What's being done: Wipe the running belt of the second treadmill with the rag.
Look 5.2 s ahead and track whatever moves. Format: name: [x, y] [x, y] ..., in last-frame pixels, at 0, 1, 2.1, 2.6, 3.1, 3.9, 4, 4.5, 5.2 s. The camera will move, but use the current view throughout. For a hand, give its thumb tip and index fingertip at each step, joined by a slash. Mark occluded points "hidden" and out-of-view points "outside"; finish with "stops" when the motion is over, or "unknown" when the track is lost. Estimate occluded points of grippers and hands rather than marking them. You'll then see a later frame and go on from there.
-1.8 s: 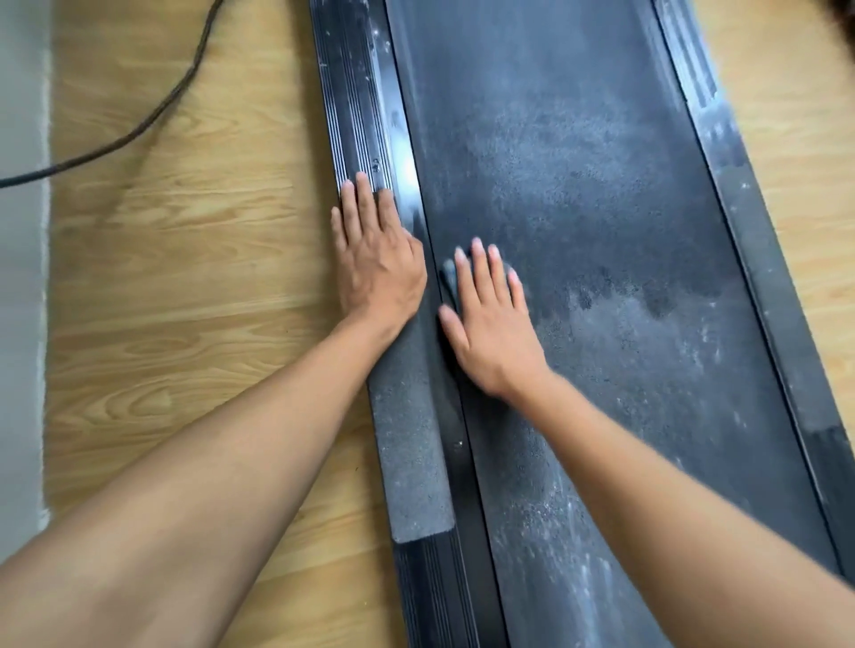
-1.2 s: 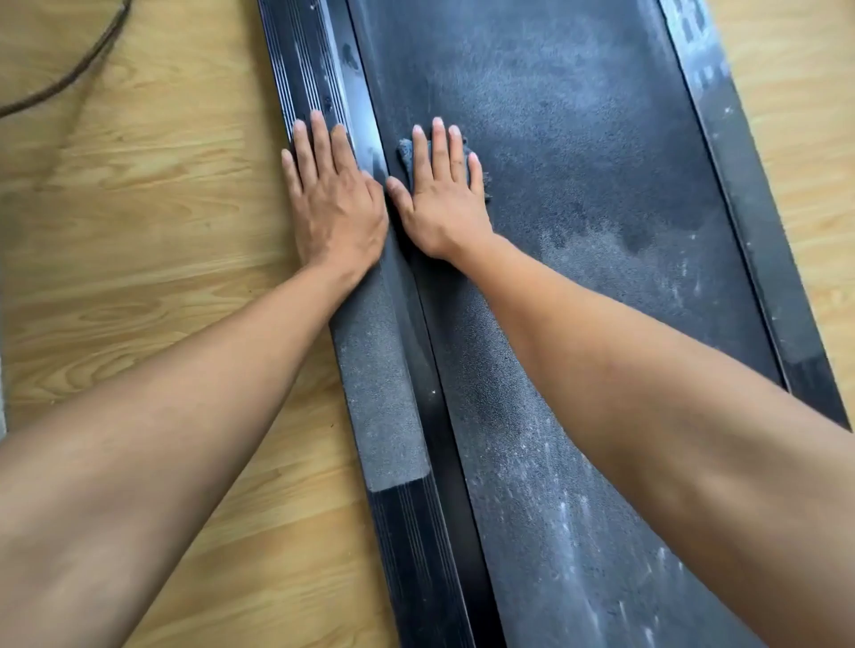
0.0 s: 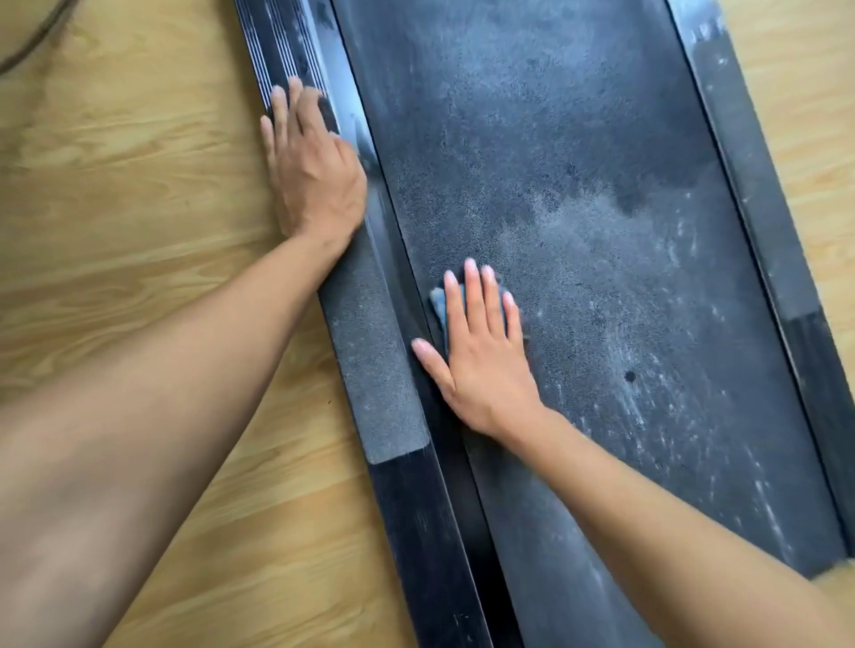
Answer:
small blue-gray rag: [472, 318] [496, 249] [531, 289] [596, 455] [564, 285] [624, 402] [626, 402] [624, 317] [638, 265]
left hand: [323, 140]/[305, 90] [385, 215]/[389, 157] [410, 224]/[400, 177] [411, 231]/[399, 180] [422, 233]/[403, 178] [445, 278]/[417, 225] [440, 275]/[407, 222] [481, 275]/[412, 222] [478, 283]/[420, 237]
right hand: [424, 338]/[457, 278] [442, 278]/[486, 211] [472, 307]/[514, 247] [540, 482]/[573, 412] [508, 312]/[553, 246] [570, 427]/[608, 359] [565, 425]/[604, 358] [567, 341]/[608, 279] [581, 295]/[617, 227]

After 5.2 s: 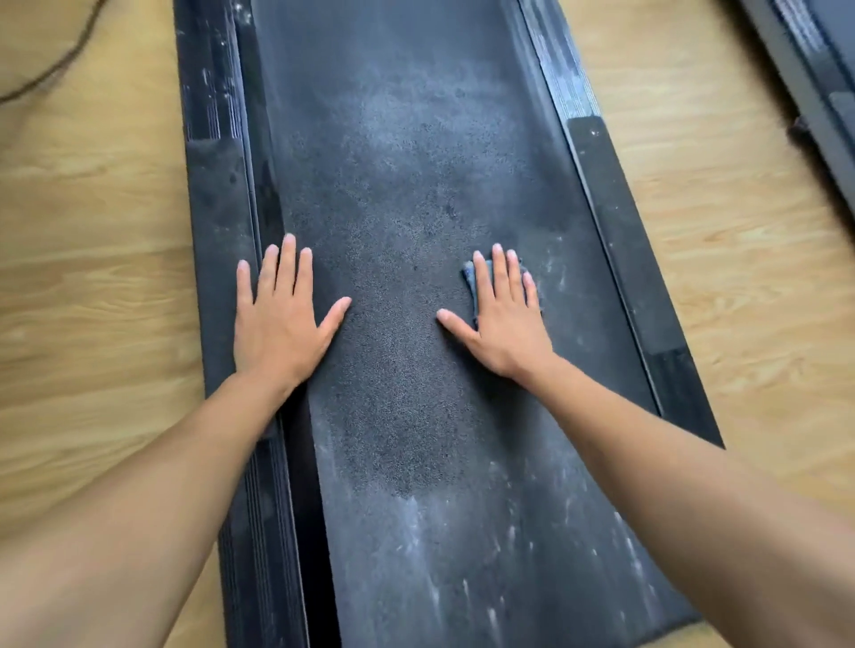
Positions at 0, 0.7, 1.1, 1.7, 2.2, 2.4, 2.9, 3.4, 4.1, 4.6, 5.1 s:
small blue-gray rag: [497, 290] [536, 314] [543, 273] [589, 350] [568, 240] [622, 384] [570, 223] [580, 289] [585, 347] [567, 175] [566, 236]
left hand: [340, 291]/[296, 249] [388, 400]/[341, 360] [390, 401]/[344, 360] [390, 403]/[344, 362] [390, 404]/[345, 362] [390, 404]/[344, 361] [388, 404]/[346, 361] [386, 404]/[344, 361] [280, 412]/[243, 371] [279, 423]/[248, 379] [287, 434]/[250, 377]
right hand: [442, 312]/[484, 258] [484, 346]/[517, 289] [488, 298]/[527, 248] [535, 368]/[567, 309] [517, 268]/[550, 217] [567, 434]/[596, 360] [518, 256]/[554, 202] [521, 325]/[553, 262] [600, 341]/[574, 310] [587, 193]/[583, 187] [571, 243]/[576, 215]

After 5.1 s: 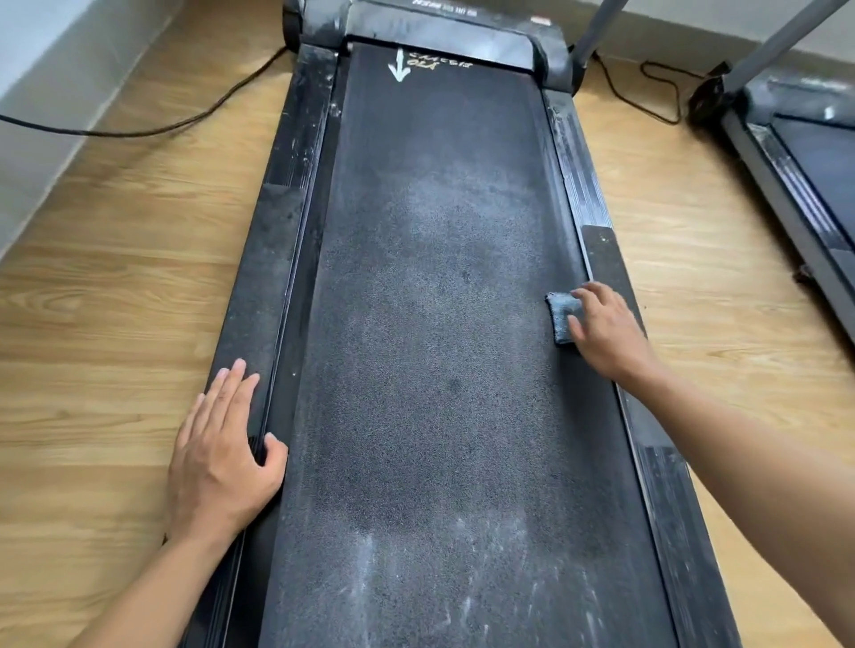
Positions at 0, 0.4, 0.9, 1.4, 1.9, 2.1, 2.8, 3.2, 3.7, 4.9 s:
small blue-gray rag: [569, 317] [507, 284] [377, 287] [571, 332] [347, 337] [477, 332] [340, 338] [504, 357] [505, 373] [551, 428]
left hand: [267, 436]/[251, 376] [268, 439]/[250, 377] [264, 441]/[252, 377] [265, 440]/[252, 378] [256, 435]/[251, 377] [258, 436]/[253, 379] [239, 422]/[237, 366] [253, 425]/[243, 372] [250, 417]/[251, 376] [270, 413]/[256, 383]
right hand: [573, 323]/[580, 300] [447, 283]/[501, 261] [336, 330]/[359, 273] [502, 317]/[564, 307] [303, 399]/[321, 329] [429, 370]/[455, 312] [272, 386]/[319, 319] [454, 386]/[489, 333] [423, 383]/[494, 342] [469, 427]/[542, 393]

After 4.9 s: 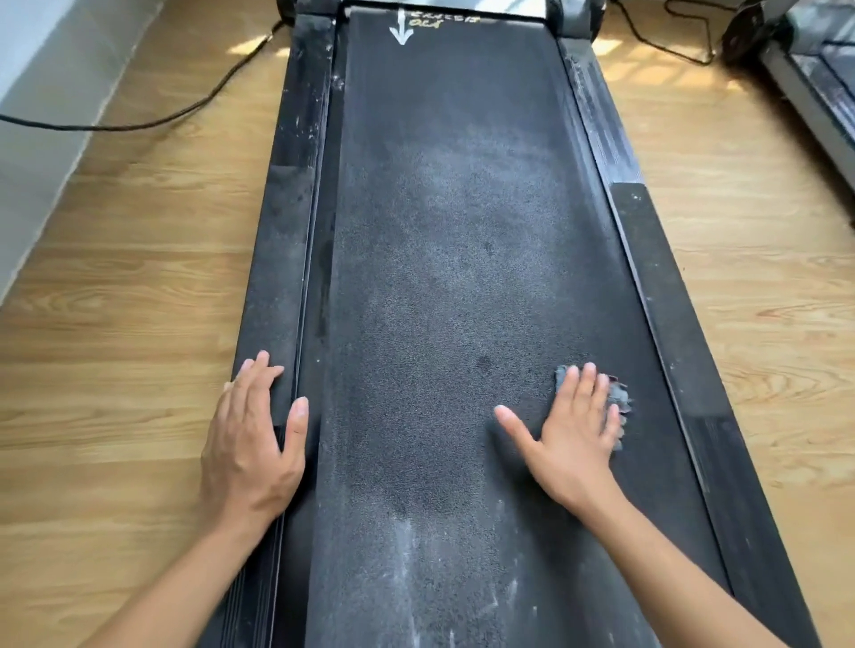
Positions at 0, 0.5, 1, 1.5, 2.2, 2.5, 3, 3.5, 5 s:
small blue-gray rag: [592, 402] [347, 409] [650, 421] [484, 405] [664, 477] [505, 457] [553, 466] [650, 490] [437, 573]
left hand: [297, 401]/[280, 372] [293, 399]/[276, 368] [316, 418]/[278, 365] [286, 417]/[275, 357] [286, 407]/[276, 359] [264, 424]/[275, 360] [282, 412]/[279, 365] [259, 525]/[321, 454] [420, 588]/[413, 575]
right hand: [504, 406]/[578, 366] [298, 494]/[300, 412] [609, 463]/[633, 390] [392, 453]/[458, 371] [595, 499]/[653, 437] [419, 524]/[475, 420] [503, 542]/[521, 441] [637, 516]/[659, 488] [456, 580]/[453, 552]

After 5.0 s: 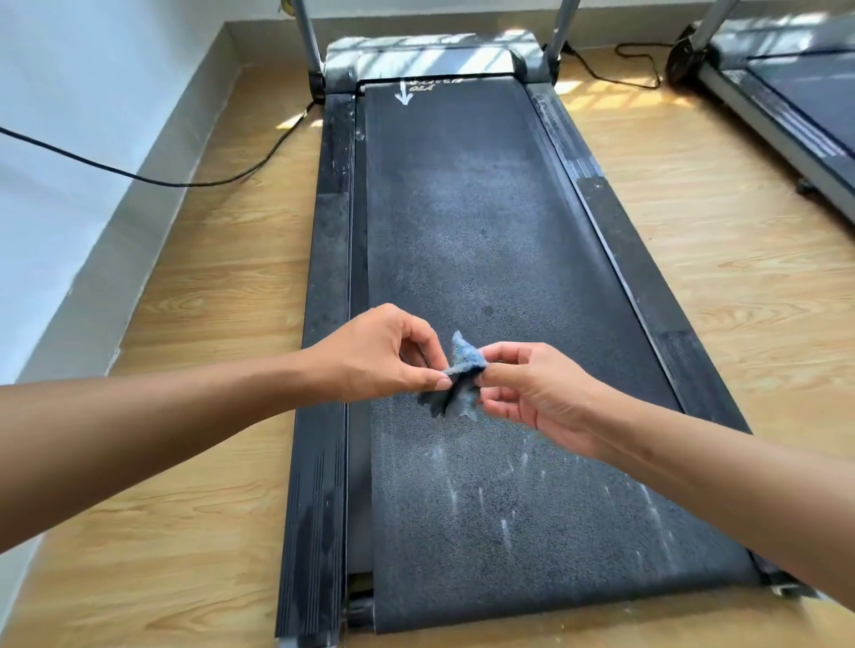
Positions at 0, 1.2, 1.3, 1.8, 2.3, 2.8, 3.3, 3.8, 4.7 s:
small blue-gray rag: [456, 377] [438, 355] [436, 358] [429, 375] [435, 359] [427, 346] [434, 343] [435, 351] [420, 378]
left hand: [445, 384]/[440, 377] [415, 297]/[421, 310] [408, 292]/[416, 305] [443, 297]/[440, 311] [388, 298]/[428, 387] [411, 324]/[418, 321] [419, 342]/[418, 324] [404, 353]/[407, 345] [348, 365]/[375, 334]
right hand: [468, 382]/[465, 366] [436, 368]/[440, 362] [430, 365]/[428, 354] [427, 391]/[419, 377] [435, 340]/[417, 328] [449, 335]/[431, 334] [466, 324]/[466, 326] [440, 342]/[449, 304] [362, 395]/[393, 355]

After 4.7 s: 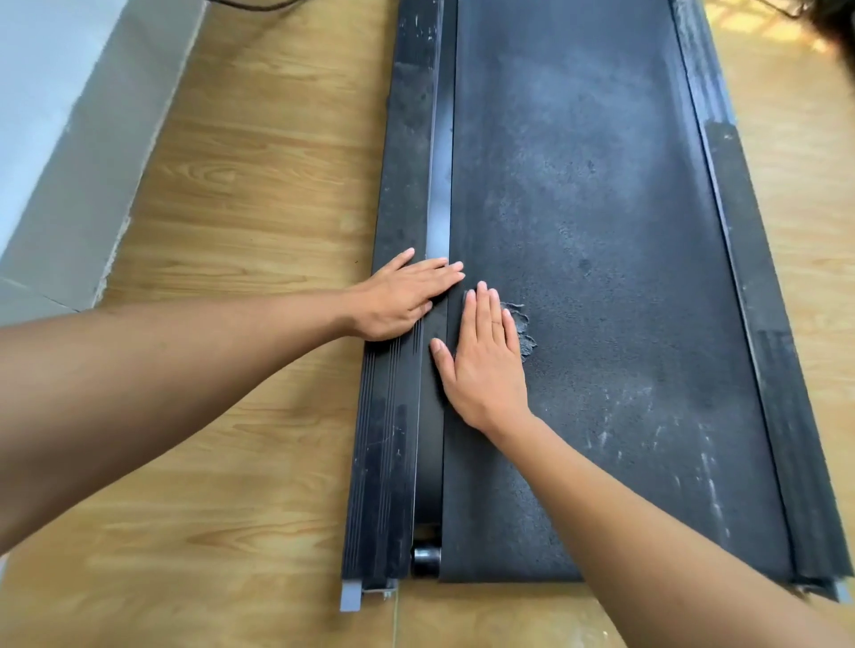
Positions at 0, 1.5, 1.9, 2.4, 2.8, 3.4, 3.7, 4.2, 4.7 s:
small blue-gray rag: [502, 330] [503, 517] [503, 457] [474, 463] [485, 375] [487, 472] [506, 323] [557, 406] [586, 521]
left hand: [423, 299]/[459, 268] [425, 298]/[462, 269] [425, 298]/[462, 268] [426, 298]/[462, 269] [426, 299]/[463, 269] [426, 301]/[463, 271] [468, 328]/[462, 270] [475, 362]/[468, 304] [475, 361]/[469, 304]
right hand: [440, 339]/[476, 298] [512, 472]/[512, 418] [458, 482]/[486, 427] [477, 520]/[459, 442] [446, 391]/[478, 346] [438, 495]/[466, 439] [470, 340]/[494, 301] [495, 420]/[545, 378] [513, 549]/[562, 487]

